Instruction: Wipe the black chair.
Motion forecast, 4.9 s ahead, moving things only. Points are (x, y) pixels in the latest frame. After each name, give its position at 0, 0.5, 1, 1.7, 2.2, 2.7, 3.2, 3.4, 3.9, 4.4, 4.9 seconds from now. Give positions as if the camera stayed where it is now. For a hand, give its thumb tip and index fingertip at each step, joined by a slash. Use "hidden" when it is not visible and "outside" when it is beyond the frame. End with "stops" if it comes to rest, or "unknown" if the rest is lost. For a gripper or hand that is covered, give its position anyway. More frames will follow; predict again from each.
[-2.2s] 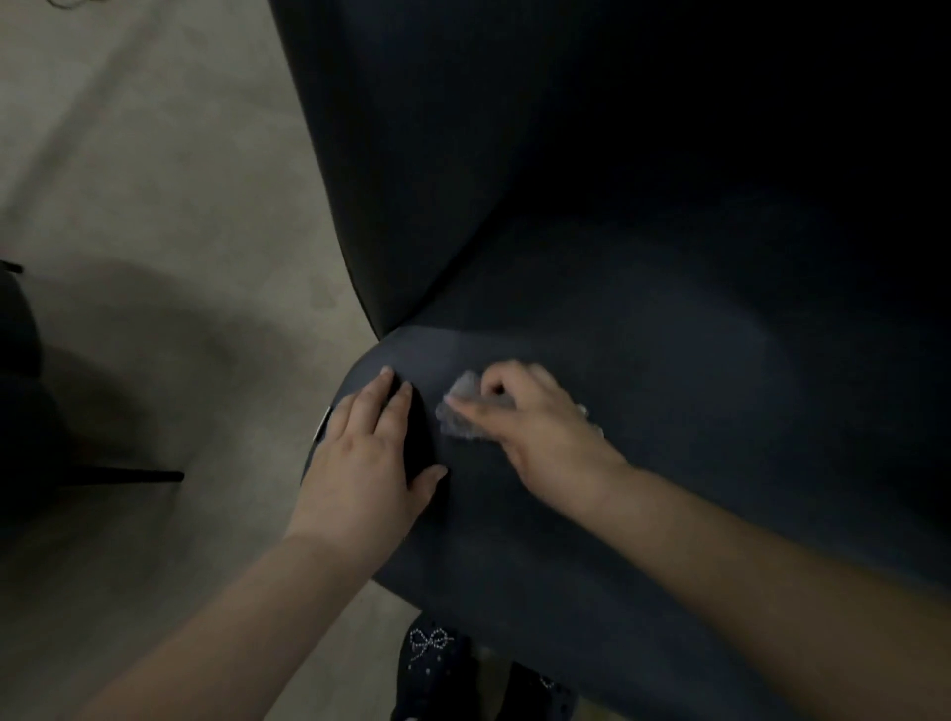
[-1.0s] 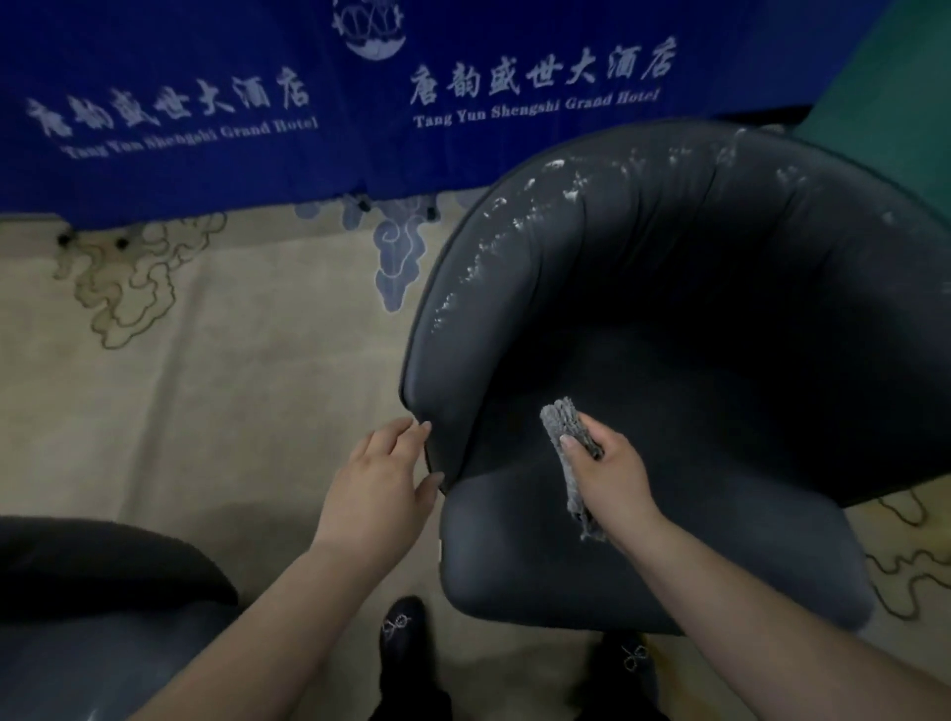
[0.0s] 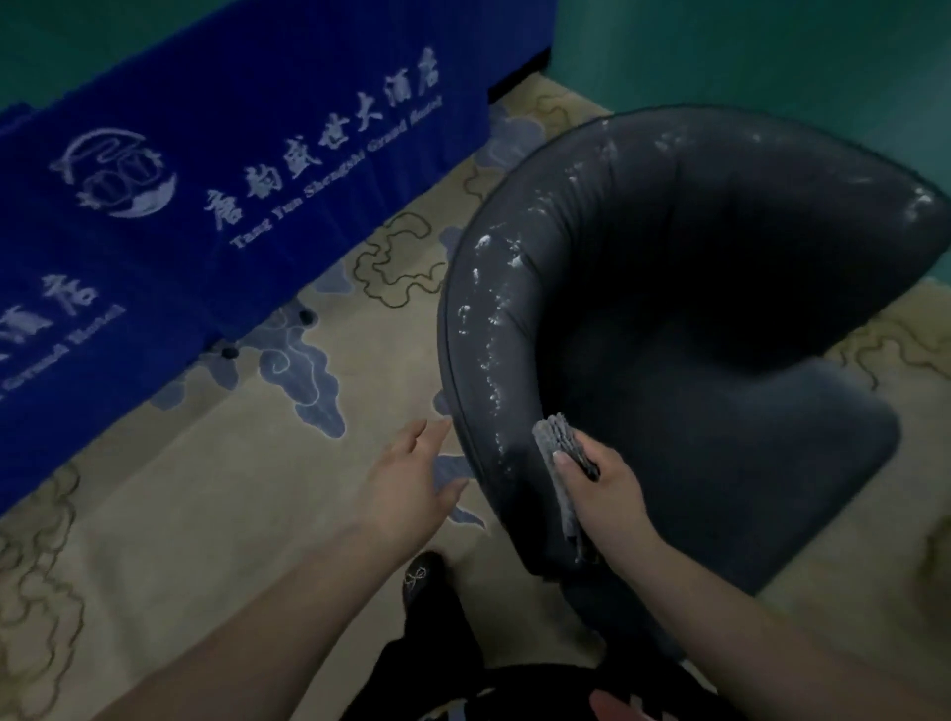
gray cleaning cloth: (562, 467) (500, 437) (510, 427) (507, 400) (500, 378) (498, 342) (479, 359) (491, 337) (462, 331) (468, 287) (471, 286)
left hand: (460, 471)/(442, 410) (472, 447)/(460, 366) (472, 442)/(449, 357) (470, 417)/(447, 331) (469, 418)/(445, 329) (467, 396)/(459, 322) (464, 373)/(461, 311) (454, 373)/(458, 305) (449, 347)/(461, 287) (446, 336)/(464, 272) (455, 328)/(468, 261)
right hand: (554, 453)/(551, 432) (504, 454)/(508, 416) (512, 442)/(519, 405) (503, 410)/(515, 375) (498, 390)/(507, 354) (501, 351)/(506, 313) (479, 375)/(478, 333) (496, 352)/(500, 312) (465, 345)/(458, 310) (473, 300)/(469, 268) (474, 303)/(470, 270)

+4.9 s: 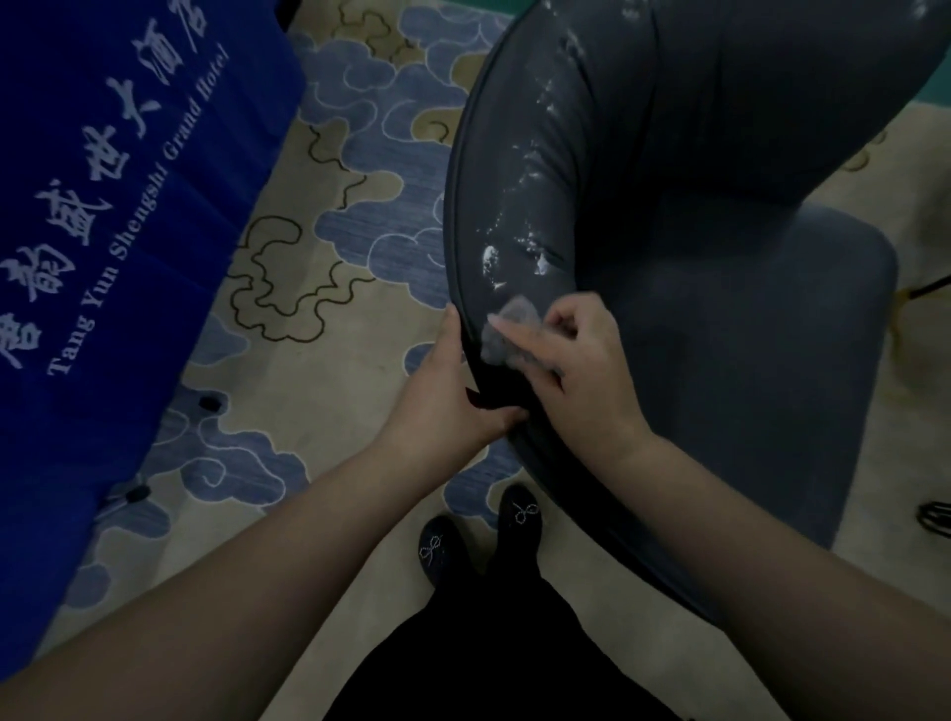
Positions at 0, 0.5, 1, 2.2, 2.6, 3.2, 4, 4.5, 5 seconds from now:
gray cleaning cloth: (513, 334) (573, 376) (566, 343) (555, 281) (551, 281) (484, 218) (485, 283) (569, 292) (530, 324)
left hand: (531, 410)/(492, 302) (542, 398)/(493, 278) (534, 399)/(467, 265) (534, 394)/(472, 266) (533, 393)/(472, 263) (529, 391)/(449, 260) (529, 392)/(447, 267) (531, 390)/(443, 264) (529, 392)/(452, 265)
right hand: (525, 354)/(503, 313) (573, 388)/(568, 344) (569, 352)/(571, 303) (549, 291)/(546, 250) (549, 294)/(545, 247) (485, 238)/(475, 191) (501, 291)/(480, 255) (564, 302)/(564, 260) (536, 339)/(526, 295)

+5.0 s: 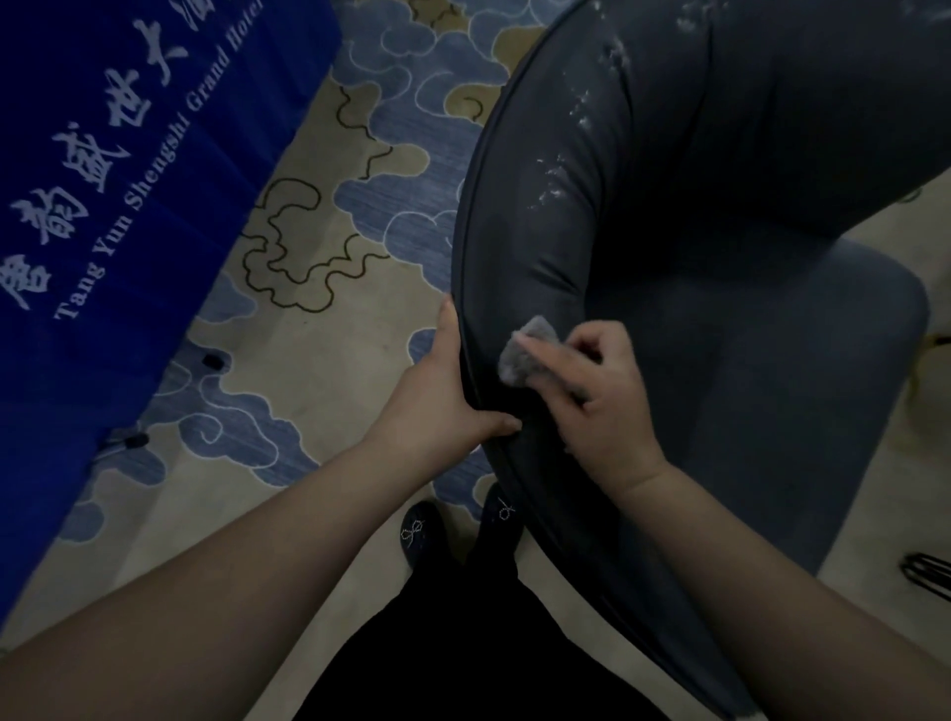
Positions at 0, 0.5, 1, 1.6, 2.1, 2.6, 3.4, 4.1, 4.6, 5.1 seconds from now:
gray cleaning cloth: (529, 354) (607, 353) (567, 315) (543, 230) (560, 167) (566, 147) (601, 70) (604, 76) (632, 46) (642, 5)
left hand: (519, 423)/(457, 281) (518, 421)/(452, 281) (515, 325)/(464, 230) (521, 245)/(502, 151) (504, 247)/(498, 131) (523, 182)/(537, 79) (554, 125)/(573, 41) (564, 87)/outside (555, 97)/outside (560, 99)/outside
right hand: (534, 368)/(528, 324) (597, 362)/(614, 320) (566, 323)/(578, 275) (541, 244)/(561, 194) (554, 180)/(581, 131) (568, 163)/(591, 112) (599, 87)/(624, 36) (596, 94)/(622, 37) (628, 57)/(660, 12) (638, 19)/outside

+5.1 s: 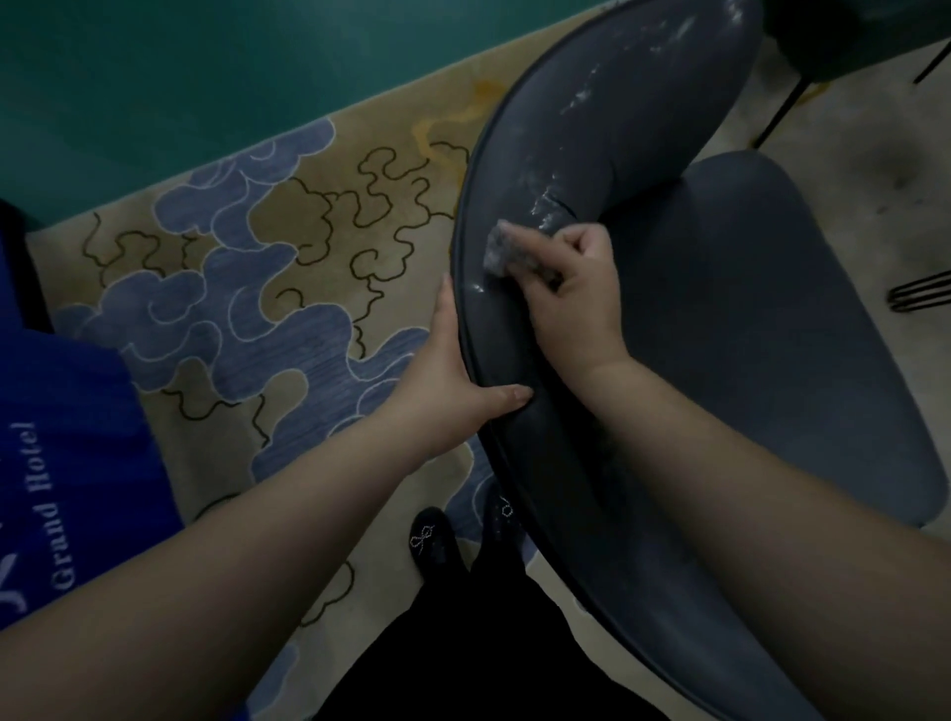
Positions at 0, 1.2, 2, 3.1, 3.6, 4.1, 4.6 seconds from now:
gray cleaning cloth: (510, 251) (514, 266) (545, 191) (553, 215) (562, 175) (530, 117) (508, 142)
left hand: (529, 391)/(453, 265) (531, 385)/(460, 255) (530, 289)/(449, 185) (510, 259)/(482, 135) (505, 256)/(470, 134) (487, 268)/(472, 145) (472, 280)/(477, 151)
right hand: (516, 262)/(512, 219) (517, 282)/(500, 242) (546, 206)/(547, 156) (554, 221)/(557, 185) (562, 169)/(563, 147) (529, 131)/(523, 91) (506, 156)/(493, 124)

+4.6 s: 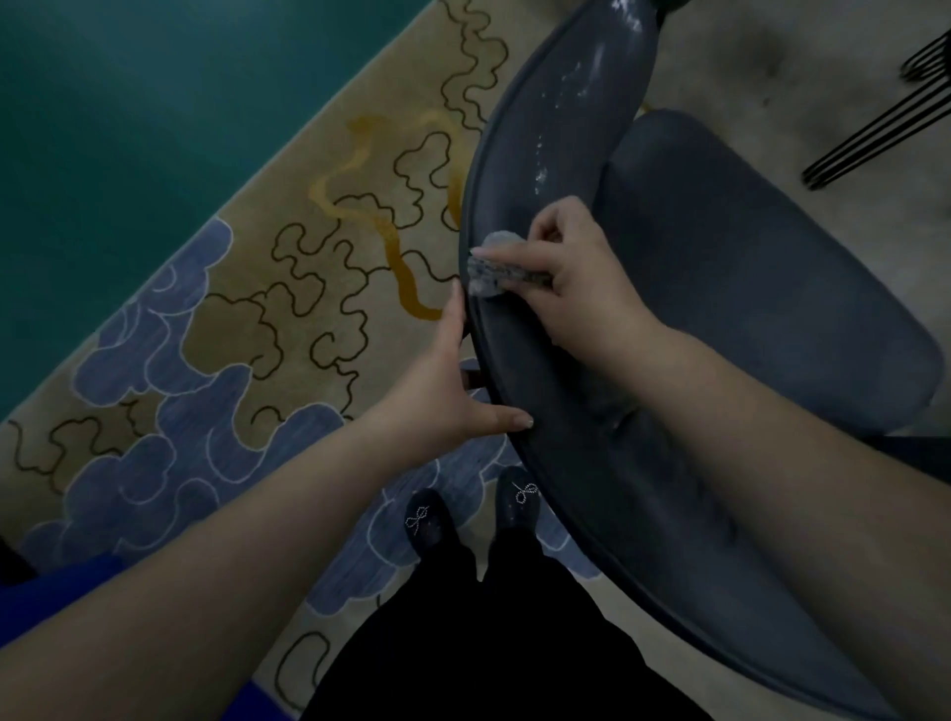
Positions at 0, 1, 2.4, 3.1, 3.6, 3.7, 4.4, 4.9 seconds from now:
gray cleaning cloth: (501, 266) (540, 193) (556, 96) (610, 29) (650, 17) (640, 23) (644, 8) (637, 10)
left hand: (529, 422)/(463, 277) (527, 295)/(461, 190) (537, 160)/(527, 65) (605, 94)/outside (604, 70)/outside (605, 70)/outside (599, 83)/outside (601, 75)/outside
right hand: (504, 280)/(478, 255) (540, 203)/(538, 155) (549, 116)/(554, 59) (605, 45)/outside (644, 21)/outside (634, 39)/outside (642, 10)/outside (641, 9)/outside

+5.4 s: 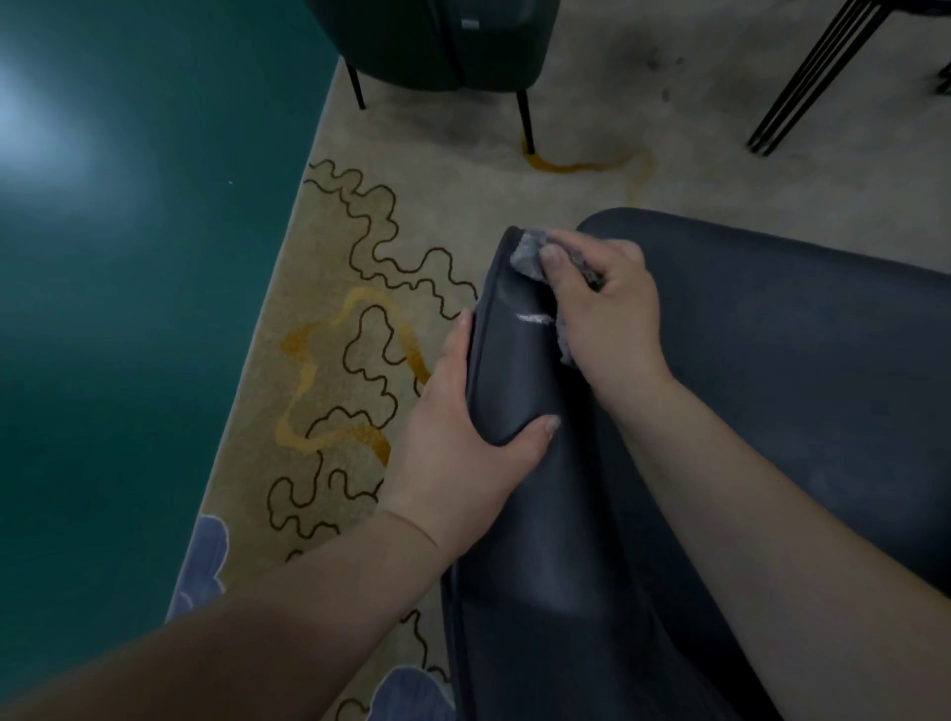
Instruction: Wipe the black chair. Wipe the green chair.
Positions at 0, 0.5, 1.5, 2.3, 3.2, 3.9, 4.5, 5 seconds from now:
gray cleaning cloth: (542, 262) (531, 305) (595, 340) (605, 367) (613, 545) (395, 241) outside outside
left hand: (557, 427)/(463, 306) (553, 428)/(464, 306) (541, 410)/(463, 306) (514, 391)/(463, 308) (498, 374)/(463, 308) (197, 274)/(230, 235) (89, 1)/outside outside
right hand: (544, 248)/(535, 228) (530, 312)/(519, 286) (596, 328)/(590, 306) (605, 366)/(597, 335) (611, 556)/(594, 524) (424, 222)/(373, 164) outside outside

